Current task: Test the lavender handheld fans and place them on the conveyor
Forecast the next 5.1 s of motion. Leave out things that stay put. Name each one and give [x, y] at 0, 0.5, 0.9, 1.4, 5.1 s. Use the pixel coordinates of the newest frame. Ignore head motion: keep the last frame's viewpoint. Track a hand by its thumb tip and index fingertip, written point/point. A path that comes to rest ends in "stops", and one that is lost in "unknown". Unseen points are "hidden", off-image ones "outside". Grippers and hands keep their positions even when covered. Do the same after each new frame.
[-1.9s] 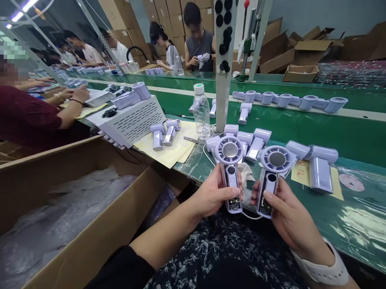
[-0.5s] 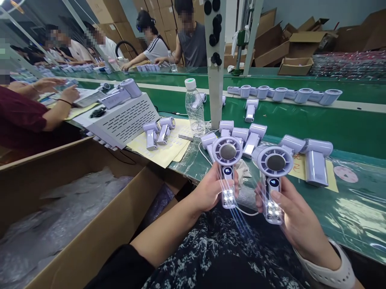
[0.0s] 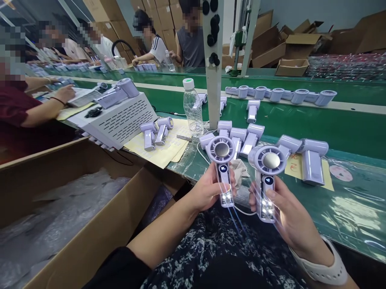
lavender handheld fan: [223, 167] [225, 169] [224, 170] [239, 178] hidden
lavender handheld fan: [268, 178] [270, 175] [275, 177] [274, 184] hidden
lavender handheld fan: [223, 103] [223, 103] [223, 103] [223, 103] [248, 104]
lavender handheld fan: [253, 110] [253, 110] [253, 110] [253, 110] [264, 100]
left hand: [234, 190]/[228, 169] [237, 188]/[229, 170] [236, 189]/[228, 170] [229, 170]/[231, 173] [207, 164]/[212, 163]
right hand: [264, 185]/[255, 180] [265, 185]/[256, 183] [271, 184]/[262, 182] [280, 181]/[265, 182] [251, 103]/[255, 103]

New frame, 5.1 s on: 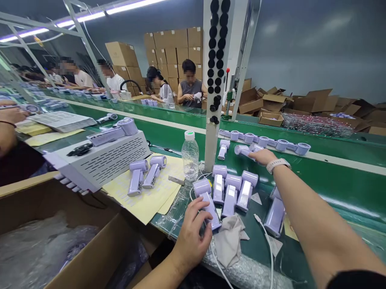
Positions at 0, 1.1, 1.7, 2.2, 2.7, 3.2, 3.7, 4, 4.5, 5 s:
lavender handheld fan: [242, 150] [193, 226] [186, 223] [204, 250] [215, 243] [226, 237] [224, 233] [227, 237] [211, 233] [216, 233]
lavender handheld fan: [257, 150] [210, 217] [212, 220] [226, 235] [267, 227] [295, 257] [280, 252] [283, 253] [280, 254] [289, 259]
white charging cable: [271, 253] outside outside outside outside stops
left hand: [203, 221]/[210, 220] [168, 237]/[203, 229] [162, 232]/[205, 240] [166, 278]/[220, 262] unknown
right hand: [245, 151]/[249, 151] [235, 287]/outside outside [241, 282]/outside [253, 271]/[243, 233] [291, 278]/[277, 259] [275, 267]/[264, 257] [279, 269]/[266, 258] [277, 259]/[265, 252] [286, 265]/[271, 262]

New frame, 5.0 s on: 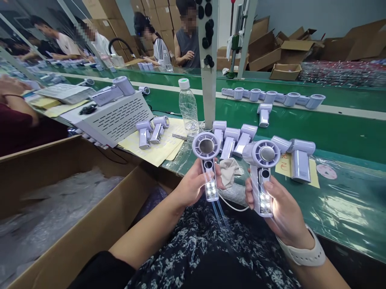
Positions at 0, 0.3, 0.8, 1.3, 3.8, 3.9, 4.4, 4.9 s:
lavender handheld fan: [208, 163] [213, 167] [229, 174] [227, 175] [222, 181] [252, 185] [374, 186] outside
lavender handheld fan: [264, 173] [261, 174] [260, 177] [265, 184] hidden [283, 185] outside outside
lavender handheld fan: [201, 142] [201, 142] [201, 142] [201, 142] [201, 142] [201, 142] [206, 147] [209, 151]
lavender handheld fan: [264, 113] [264, 113] [264, 113] [264, 113] [264, 113] [264, 113] [264, 113] [336, 91]
left hand: [218, 172]/[216, 163] [219, 168]/[216, 163] [226, 179]/[226, 168] [225, 173]/[232, 171] [213, 165]/[206, 130] [258, 201]/[238, 156] [211, 137]/[205, 126] [208, 155]/[201, 136]
right hand: [261, 178]/[251, 180] [268, 172]/[252, 176] [269, 173]/[255, 170] [273, 174]/[259, 174] unknown

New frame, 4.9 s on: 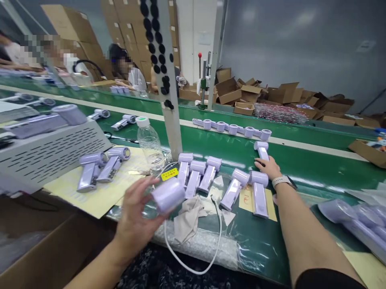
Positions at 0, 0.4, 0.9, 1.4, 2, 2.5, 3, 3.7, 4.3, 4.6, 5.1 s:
lavender handheld fan: [169, 197] [152, 193] [133, 207] [120, 219] [108, 225] [102, 243] [112, 254] [137, 229] [156, 231] [154, 232] [160, 231]
lavender handheld fan: [262, 151] [237, 150] [151, 194] [157, 199] [147, 202] [149, 207] [153, 210] [174, 250] [187, 255] [174, 260] [181, 258]
white charging cable: [199, 272] [199, 272] [208, 272] outside outside outside outside outside stops
left hand: [168, 201]/[159, 181] [150, 197]/[170, 187] [110, 202]/[148, 195] [89, 208]/[151, 208] [78, 211]/[138, 219] [57, 239]/[138, 231] [63, 266]/[150, 237] [144, 230]/[164, 206] [173, 258]/[177, 217] [172, 257]/[176, 220] [171, 242]/[179, 220]
right hand: [257, 156]/[259, 153] [260, 159]/[256, 157] [212, 195]/[211, 196] [164, 260]/[172, 286] [162, 265]/[162, 288] [171, 256]/[174, 288] [173, 250]/[174, 281] [187, 244]/[188, 223] [202, 251]/[201, 226] [201, 245]/[198, 225] [206, 240]/[200, 233]

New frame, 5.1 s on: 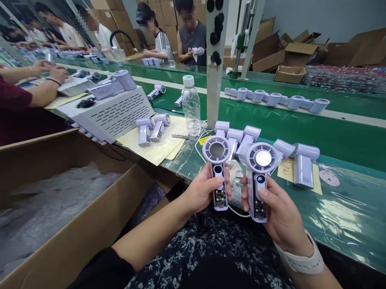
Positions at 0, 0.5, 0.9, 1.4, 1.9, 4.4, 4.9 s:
lavender handheld fan: [218, 169] [221, 167] [221, 168] [232, 180] [232, 182] [223, 204] [189, 214]
lavender handheld fan: [260, 177] [262, 174] [265, 175] [266, 190] [272, 192] [342, 213] [342, 213]
white wiping cloth: [235, 173] [235, 173] [235, 173] hidden hidden hidden [216, 180]
left hand: [226, 179]/[225, 169] [231, 178]/[227, 170] [231, 180]/[227, 170] [225, 177]/[225, 173] [239, 188]/[241, 179] [230, 189]/[221, 162] [195, 205]/[184, 183]
right hand: [257, 185]/[246, 181] [262, 182]/[248, 178] [261, 181]/[251, 178] [278, 184]/[261, 183] [276, 178]/[263, 193] unknown

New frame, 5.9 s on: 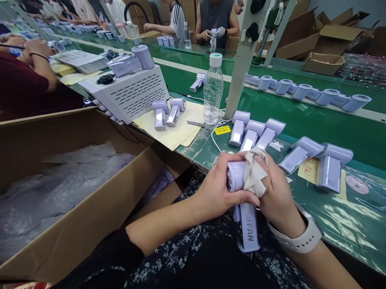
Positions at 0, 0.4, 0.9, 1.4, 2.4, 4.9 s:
lavender handheld fan: [245, 205] [241, 205] [215, 194] [224, 192] [223, 181] hidden
white wiping cloth: [255, 173] [252, 171] [252, 129] [231, 160] [240, 172] hidden
left hand: [266, 202]/[240, 160] [262, 202]/[238, 163] [222, 177]/[216, 156] [233, 177]/[217, 153] [240, 185]/[223, 157] unknown
right hand: [251, 159]/[240, 158] [248, 159]/[240, 163] [251, 122]/[248, 123] [227, 161]/[226, 147] [240, 172]/[223, 154] outside/[339, 165]

